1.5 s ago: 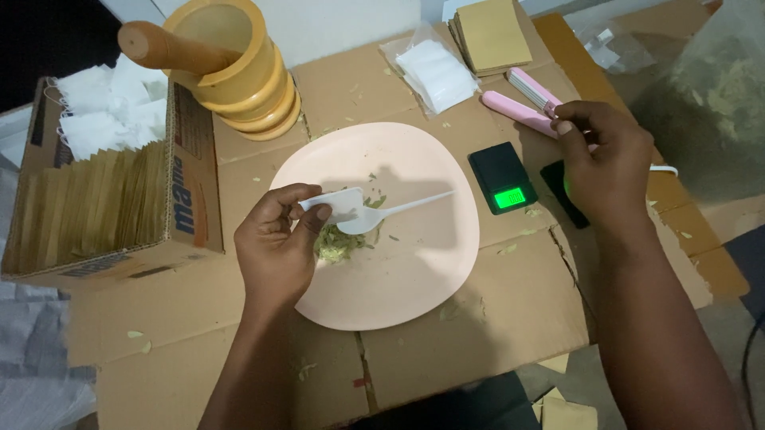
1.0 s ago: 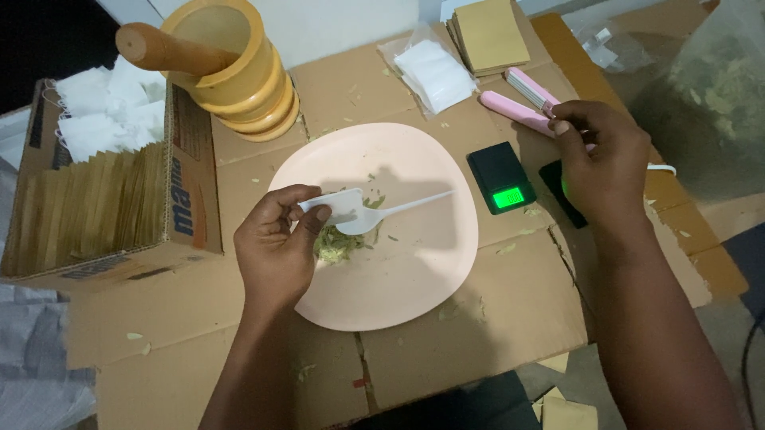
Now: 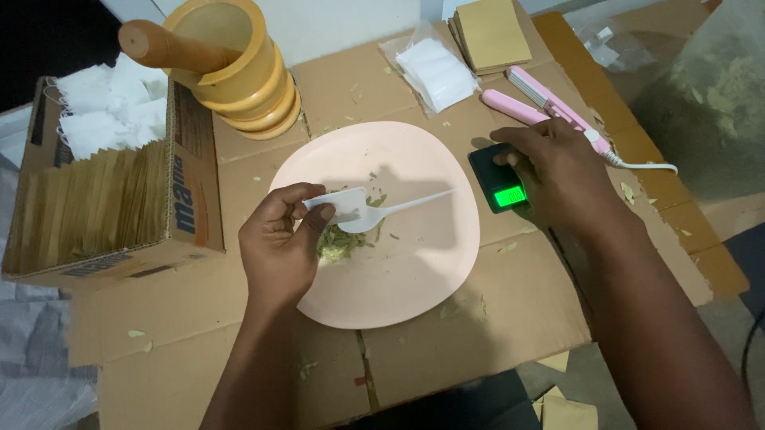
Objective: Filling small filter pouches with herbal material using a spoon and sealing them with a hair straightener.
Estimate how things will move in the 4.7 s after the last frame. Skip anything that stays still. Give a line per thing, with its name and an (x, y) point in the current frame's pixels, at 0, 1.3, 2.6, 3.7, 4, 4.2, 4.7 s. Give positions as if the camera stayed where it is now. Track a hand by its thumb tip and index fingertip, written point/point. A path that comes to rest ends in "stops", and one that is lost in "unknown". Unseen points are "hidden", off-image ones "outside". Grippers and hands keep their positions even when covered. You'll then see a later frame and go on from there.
white filter pouch: (339, 204) (339, 204) (340, 205) (532, 121) (506, 147) (501, 154) (493, 162)
left hand: (327, 210)/(321, 188) (328, 209)/(321, 193) (329, 209)/(320, 191) (315, 195)/(303, 178) stops
right hand: (513, 153)/(491, 131) (577, 116)/(578, 83) (565, 118)/(566, 88) (556, 121)/(555, 115) (527, 141)/(525, 146) (520, 143)/(518, 147) (536, 136)/(529, 141)

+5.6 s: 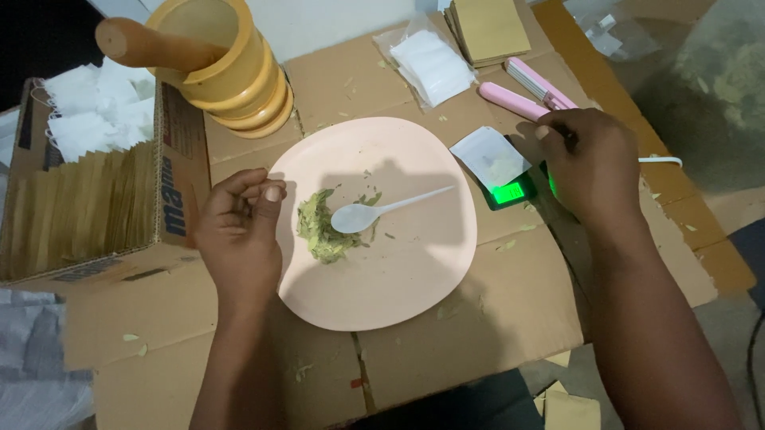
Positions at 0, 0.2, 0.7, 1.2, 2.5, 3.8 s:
white filter pouch: (490, 158) (490, 158) (490, 158) (490, 158) (491, 159) (284, 198)
right hand: (544, 131)/(528, 124) (546, 129)/(532, 123) (544, 132)/(530, 127) (536, 127)/(531, 126) (479, 126)/(472, 116) (388, 203)/(377, 185)

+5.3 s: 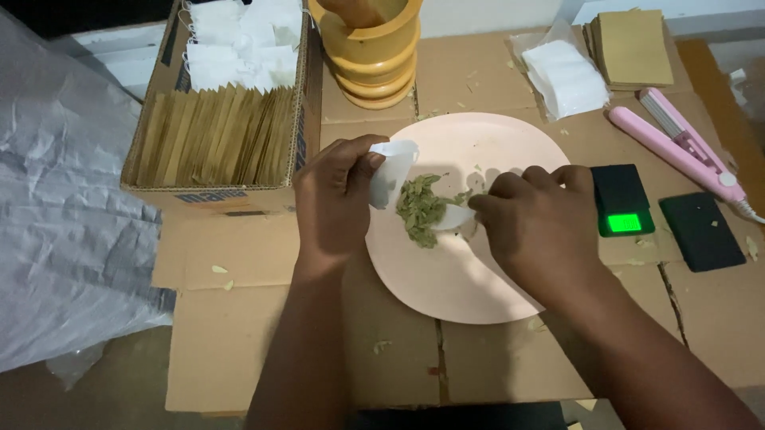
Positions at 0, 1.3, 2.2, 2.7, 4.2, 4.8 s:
white filter pouch: (391, 171) (403, 182) (425, 206) (431, 209) (447, 190) (448, 184)
white plastic spoon: (464, 214) (493, 204) (517, 169) (503, 171) (463, 159) (495, 123)
left hand: (374, 153)/(388, 147) (388, 165)/(403, 155) (415, 183)/(426, 192) (421, 185)/(432, 187) (428, 173)/(430, 170) (426, 171)/(426, 172)
right hand: (505, 210)/(478, 210) (521, 208)/(497, 195) (532, 172)/(519, 155) (528, 173)/(513, 158) (560, 143)/(537, 181) (574, 103)/(525, 121)

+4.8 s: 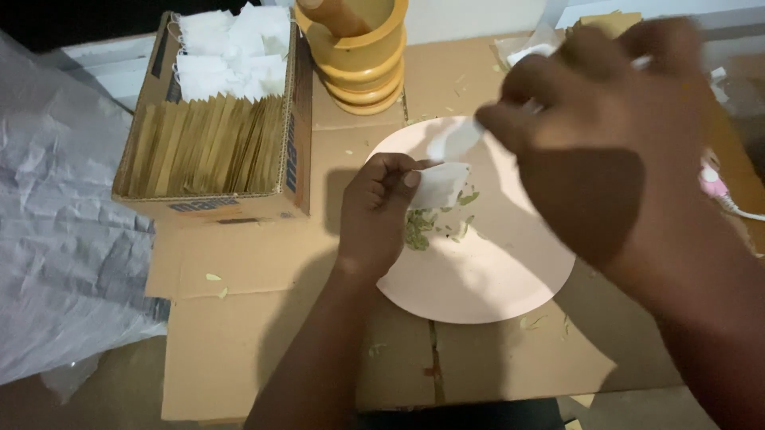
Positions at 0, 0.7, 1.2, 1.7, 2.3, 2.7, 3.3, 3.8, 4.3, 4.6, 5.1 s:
white plastic spoon: (476, 127) (502, 194) stops
left hand: (416, 174)/(416, 175) (388, 160)/(394, 162) (416, 166)/(422, 165) (408, 169)/(414, 164) (449, 187)/(430, 155) (454, 197)/(439, 166) (456, 195)/(444, 173) (433, 189)/(429, 178) (431, 184)/(430, 177) (432, 189)/(426, 196) (433, 189)/(431, 178)
right hand: (554, 104)/(508, 124) (480, 158)/(469, 154) (458, 181)/(454, 176) (462, 185)/(460, 178) (466, 186)/(471, 173) (470, 182)/(473, 171) (471, 190)/(471, 179) (518, 170)/(506, 151) (637, 198)/(595, 159) (636, 199)/(595, 160) (630, 211)/(596, 158)

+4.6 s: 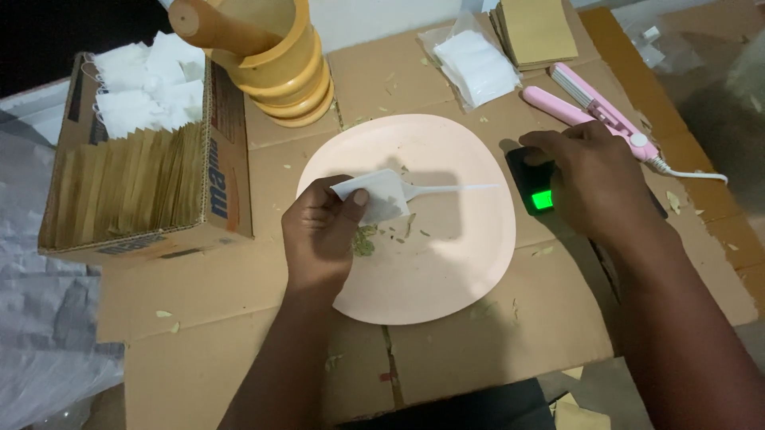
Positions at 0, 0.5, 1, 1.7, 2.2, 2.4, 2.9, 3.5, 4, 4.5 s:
left hand: (361, 196)/(358, 203) (362, 195)/(360, 184) (363, 194)/(358, 184) (361, 193)/(360, 192) (361, 193)/(358, 180) stops
right hand: (570, 175)/(526, 141) (568, 187)/(527, 139) (568, 183)/(526, 138) (620, 158)/(601, 131) (607, 196)/(585, 159) (603, 199)/(579, 164) (602, 200)/(573, 170) (586, 207)/(567, 170) (610, 174)/(603, 151) (612, 173)/(605, 151)

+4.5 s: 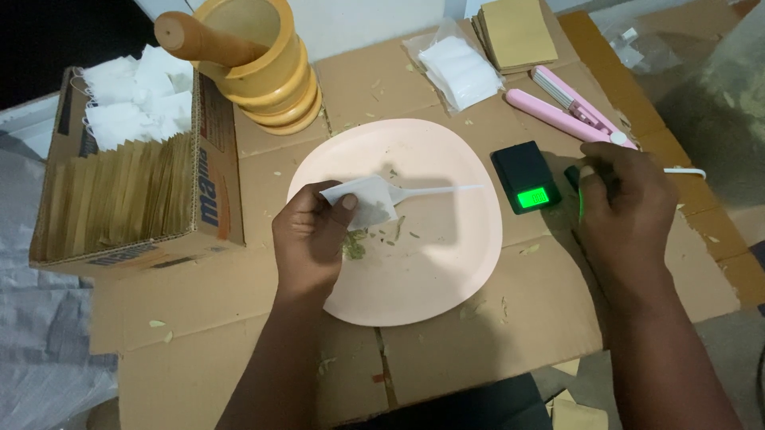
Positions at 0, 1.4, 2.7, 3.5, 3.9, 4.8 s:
white filter pouch: (365, 201) (489, 158) (521, 163) stops
left hand: (352, 199)/(350, 188) (370, 209)/(370, 193) stops
right hand: (593, 170)/(585, 149) (514, 166)/(519, 124) (592, 137)/(590, 124) (593, 134)/(592, 123) (595, 133)/(593, 120) (562, 124)/(553, 110)

